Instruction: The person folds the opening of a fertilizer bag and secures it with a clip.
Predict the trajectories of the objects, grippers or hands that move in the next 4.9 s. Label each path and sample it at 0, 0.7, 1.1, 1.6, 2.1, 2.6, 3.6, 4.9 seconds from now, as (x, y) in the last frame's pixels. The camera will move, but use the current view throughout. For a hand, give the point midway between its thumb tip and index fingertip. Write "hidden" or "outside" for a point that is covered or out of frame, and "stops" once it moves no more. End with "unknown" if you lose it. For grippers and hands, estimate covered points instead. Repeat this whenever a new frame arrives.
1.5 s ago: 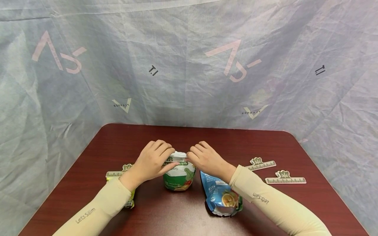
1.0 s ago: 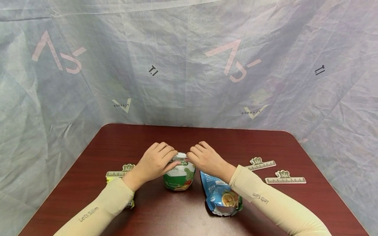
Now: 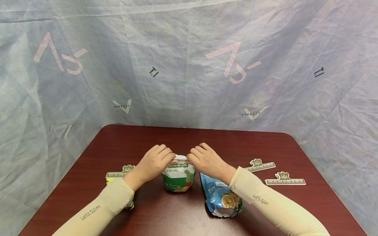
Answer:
left hand: (176, 159) (171, 160) (169, 161) (165, 161) stops
right hand: (188, 161) (189, 161) (190, 161) (193, 162) (193, 163) (193, 162) (194, 160) (234, 155)

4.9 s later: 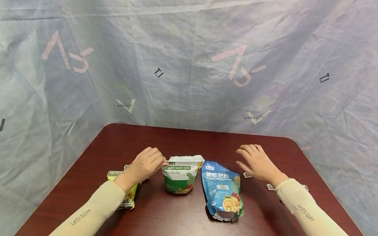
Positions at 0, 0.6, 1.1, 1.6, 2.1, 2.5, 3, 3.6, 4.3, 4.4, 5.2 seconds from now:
white piano-key bag clip: (258, 172) (258, 172) (258, 172) (258, 171) (258, 172) (259, 172) (260, 172) (261, 172) (262, 173) (262, 173) (256, 161)
right hand: (237, 158) (250, 162) (253, 167) (252, 170) (254, 171) (254, 171) (258, 171) (259, 172) (262, 172) (262, 172) (253, 162)

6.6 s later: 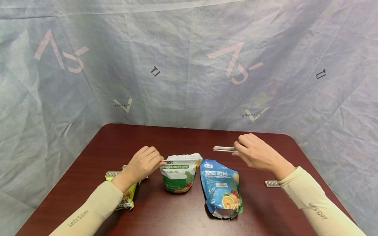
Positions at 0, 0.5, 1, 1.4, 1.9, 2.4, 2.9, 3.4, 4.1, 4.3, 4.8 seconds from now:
white piano-key bag clip: (235, 149) (224, 152) (212, 155) (203, 157) (197, 159) (190, 159) (185, 160) (181, 161) (178, 161) stops
right hand: (235, 152) (225, 154) (212, 157) (205, 159) (199, 160) (191, 161) (185, 163) (180, 162) (174, 163) stops

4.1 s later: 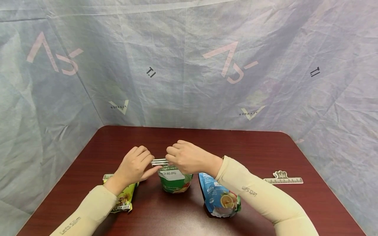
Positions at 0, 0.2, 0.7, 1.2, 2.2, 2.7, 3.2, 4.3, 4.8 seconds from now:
right hand: (171, 163) (169, 163) (170, 163) (172, 164) (193, 162) stops

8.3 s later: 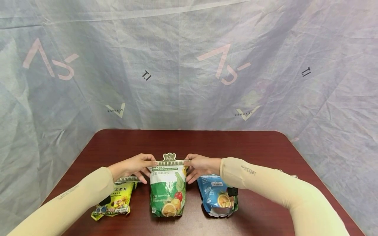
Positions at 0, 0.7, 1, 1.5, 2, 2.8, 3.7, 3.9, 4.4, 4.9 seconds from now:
left hand: (157, 165) (157, 165) (157, 166) (159, 167) (159, 169) (159, 170) (158, 164) (157, 162) (158, 153) (167, 148)
right hand: (184, 164) (183, 164) (183, 164) (184, 166) (183, 167) (183, 165) (185, 162) (185, 161) (186, 158) (191, 151)

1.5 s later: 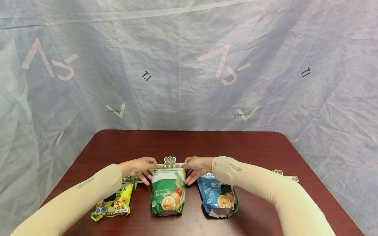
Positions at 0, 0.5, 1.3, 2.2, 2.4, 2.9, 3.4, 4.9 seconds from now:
left hand: (159, 168) (159, 169) (159, 170) (158, 164) (157, 162) (158, 153) (167, 148) (201, 158)
right hand: (184, 167) (183, 167) (183, 165) (185, 162) (185, 162) (186, 158) (191, 151) (217, 153)

